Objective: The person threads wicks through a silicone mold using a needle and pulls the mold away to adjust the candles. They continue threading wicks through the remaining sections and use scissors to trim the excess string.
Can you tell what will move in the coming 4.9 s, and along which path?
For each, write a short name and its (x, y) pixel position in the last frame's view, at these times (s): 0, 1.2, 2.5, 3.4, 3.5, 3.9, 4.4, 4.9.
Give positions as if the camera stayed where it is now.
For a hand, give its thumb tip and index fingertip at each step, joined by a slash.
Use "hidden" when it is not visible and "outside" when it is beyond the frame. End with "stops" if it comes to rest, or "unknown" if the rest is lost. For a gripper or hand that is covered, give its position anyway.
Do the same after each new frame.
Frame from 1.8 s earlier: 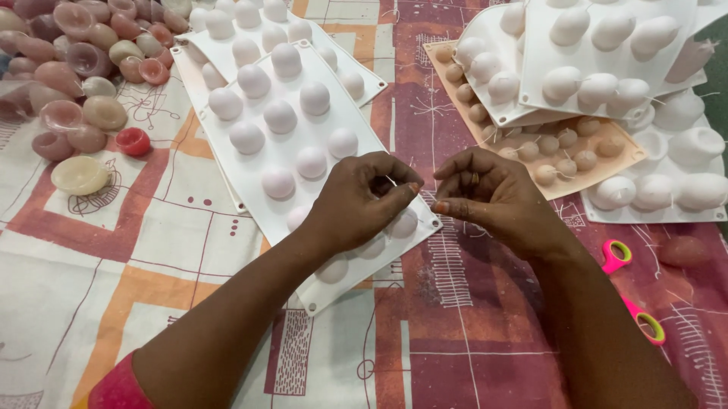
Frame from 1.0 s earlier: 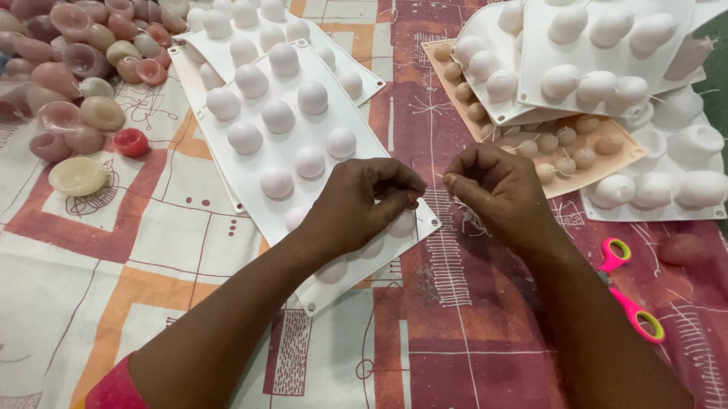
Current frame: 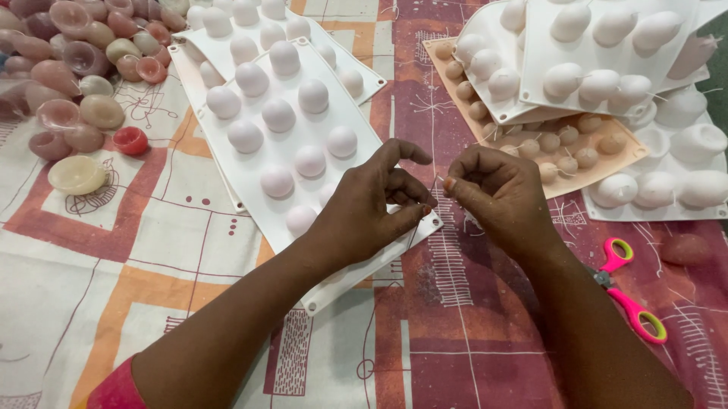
long metal needle: (423, 212) (424, 215) (412, 183) (423, 213) stops
short white wick: (441, 180) (443, 183) (455, 191) (443, 178) (443, 178) (440, 180) stops
left hand: (428, 211)/(425, 164) (429, 214)/(430, 164) (422, 177)/(413, 193) (429, 209)/(420, 166) (428, 209)/(421, 165) (428, 212)/(426, 166) (427, 209)/(426, 162) (426, 205)/(424, 156)
right hand: (447, 186)/(451, 186) (448, 189)/(452, 187) (454, 191)/(456, 188) (454, 184)/(458, 182) (453, 186)/(458, 183) (448, 187)/(454, 185) (454, 172)/(442, 161) (456, 181)/(448, 180)

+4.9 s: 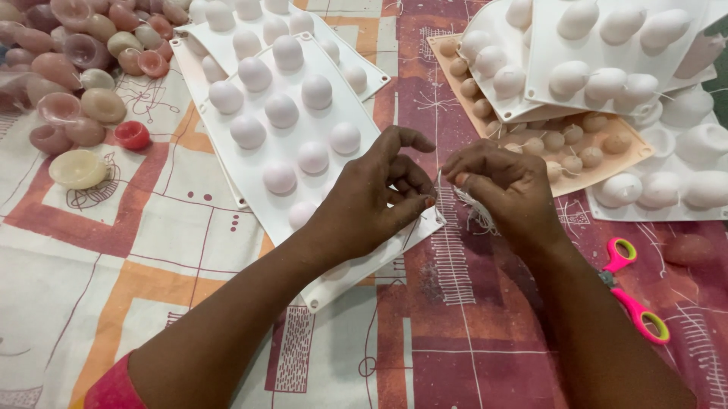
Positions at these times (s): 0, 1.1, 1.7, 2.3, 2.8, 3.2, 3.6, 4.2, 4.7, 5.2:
white silicone mold with fifteen round cavities: (313, 160) (313, 160) (321, 163) (321, 163) (314, 156) (306, 146) (307, 148) (305, 154) (310, 148) (316, 140)
long metal needle: (424, 209) (437, 188) (426, 205) (420, 211) (403, 161) (381, 141) (398, 197) (418, 215) (420, 219) (434, 192)
short white wick: (444, 182) (465, 173) (447, 192) (433, 204) (405, 142) (383, 136) (388, 152) (389, 165) (384, 147) hidden
left hand: (428, 202)/(427, 152) (390, 256)/(395, 192) (390, 252)/(408, 199) (393, 250)/(416, 190) (398, 205)/(406, 130) (388, 173)/(380, 124) (385, 175)/(384, 138) (381, 188)/(382, 142) (376, 178)/(378, 138) (368, 161)/(364, 126)
right hand: (459, 179)/(451, 177) (481, 153)/(473, 155) (460, 183)/(455, 176) (442, 191)/(436, 190) (465, 171)/(465, 147) (405, 216)/(395, 195) (419, 207)/(404, 215) (435, 225)/(416, 231) (439, 237)/(441, 255) (436, 197)/(435, 190)

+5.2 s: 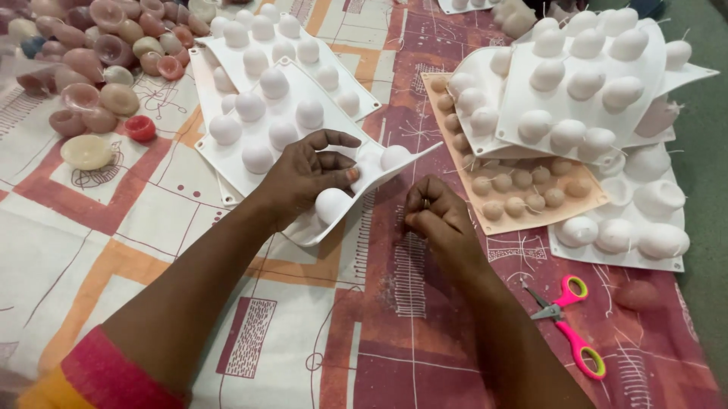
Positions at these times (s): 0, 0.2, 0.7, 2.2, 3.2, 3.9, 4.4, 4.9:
white silicone mold with fifteen round cavities: (309, 153) (310, 156) (311, 161) (335, 169) (295, 199) stops
long metal needle: (407, 212) (387, 207) (386, 214) hidden hidden (426, 219) (404, 207) (395, 223)
left hand: (353, 177)/(354, 146) (356, 181)/(359, 152) (360, 188)/(364, 157) (308, 145)/(283, 111) (258, 184)/(264, 166) (425, 230)/(423, 209) (406, 211)/(407, 200) (398, 215)/(408, 202)
right hand: (409, 217)/(408, 210) (384, 206)/(387, 201) (384, 210)/(379, 212) (396, 239)/(423, 220) (494, 172)/(467, 180) (449, 193)/(413, 174) (494, 193)/(489, 181) (488, 191)/(491, 183)

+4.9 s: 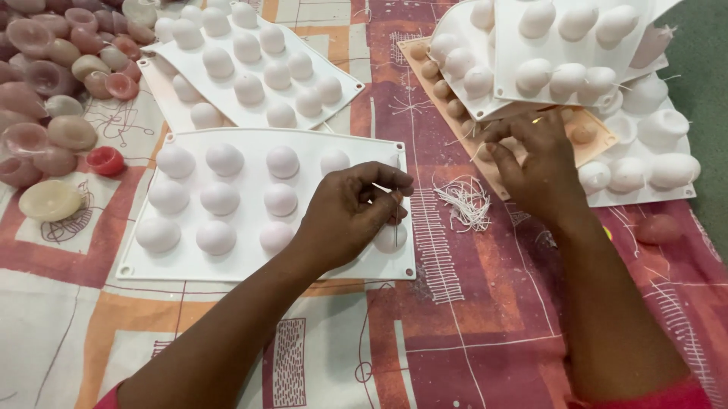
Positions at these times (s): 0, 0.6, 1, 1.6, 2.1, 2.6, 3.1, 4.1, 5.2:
long metal needle: (397, 207) (395, 210) (395, 210) (394, 219) (393, 219) (382, 226) (404, 219) (403, 223) (406, 217)
left hand: (399, 198)/(406, 182) (405, 194)/(404, 197) (408, 200)/(405, 198) (401, 200)/(409, 197) (406, 203)/(411, 192) (402, 193)/(408, 202) (406, 211)/(411, 203) (406, 215)/(404, 210) (406, 212)/(406, 211)
right hand: (487, 153)/(489, 143) (433, 187)/(437, 178) (431, 189)/(433, 182) (430, 187)/(431, 185) (426, 187)/(428, 185) (418, 201)/(420, 194) (434, 182)/(439, 180) (429, 185)/(435, 185) (442, 181)/(432, 177)

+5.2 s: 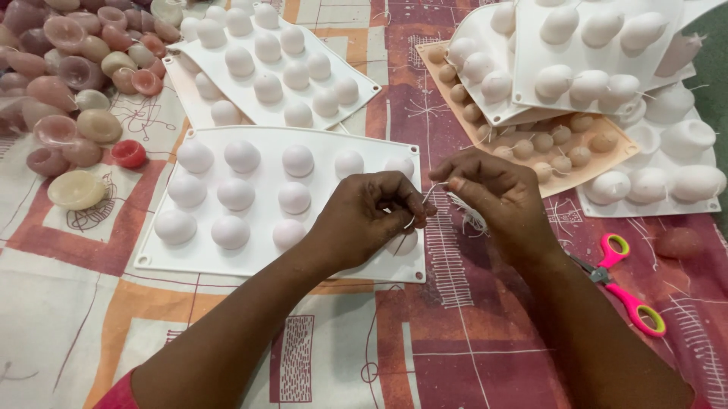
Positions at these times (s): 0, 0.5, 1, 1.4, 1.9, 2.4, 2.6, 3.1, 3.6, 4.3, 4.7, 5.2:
long metal needle: (416, 219) (438, 206) (430, 212) (425, 214) (419, 214) (385, 149) (393, 157) (429, 229) (437, 241) (420, 189) (401, 206) hidden
short white wick: (430, 192) (457, 183) (440, 199) (436, 202) (424, 208) (389, 154) (399, 171) (398, 182) (390, 184) hidden hidden hidden
left hand: (416, 215)/(416, 213) (402, 248)/(399, 206) (402, 259)/(408, 214) (400, 255)/(406, 208) (403, 239)/(411, 178) (392, 189)/(386, 129) (394, 186)/(386, 134) (391, 190)/(385, 160) (384, 188)/(377, 152) (364, 160)/(369, 156) (375, 169)/(377, 163) (393, 187)/(394, 172)
right hand: (454, 185)/(444, 180) (476, 167)/(467, 167) (457, 190)/(449, 184) (451, 194)/(444, 187) (432, 201)/(424, 199) (439, 183)/(431, 185) (414, 216)/(398, 205) (430, 233)/(414, 235) (444, 246)/(440, 257) (431, 194)/(426, 200) (405, 203)/(387, 202) (404, 204)/(394, 203)

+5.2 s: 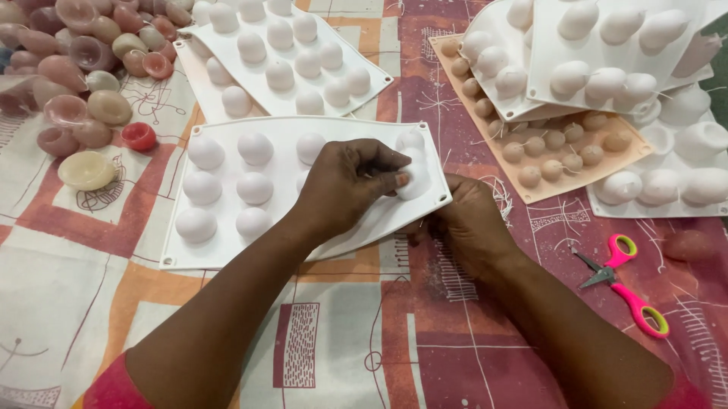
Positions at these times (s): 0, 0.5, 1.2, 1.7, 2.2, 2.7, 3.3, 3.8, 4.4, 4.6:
long metal needle: hidden hidden (483, 180) (431, 196) (409, 184) (410, 188) (414, 198) (418, 205) (424, 220) (423, 219)
short white wick: hidden hidden hidden hidden hidden (464, 185) (446, 185) (429, 194) (451, 186) (453, 184)
left hand: (405, 178)/(406, 164) (408, 186)/(394, 137) (419, 207)/(415, 176) (424, 180)/(425, 185) (406, 163)/(416, 161) (411, 176)/(414, 143) (425, 194)/(426, 182) (430, 195)/(423, 192) (429, 213)/(440, 203) (431, 212)/(438, 203)
right hand: (415, 196)/(405, 195) (421, 205)/(413, 207) (485, 186)/(479, 181) (445, 206)/(437, 200) (465, 185)/(466, 175) (467, 180)/(469, 173) (464, 182)/(465, 168) (444, 206)/(437, 191) (464, 187)/(467, 182) (463, 187)/(466, 184)

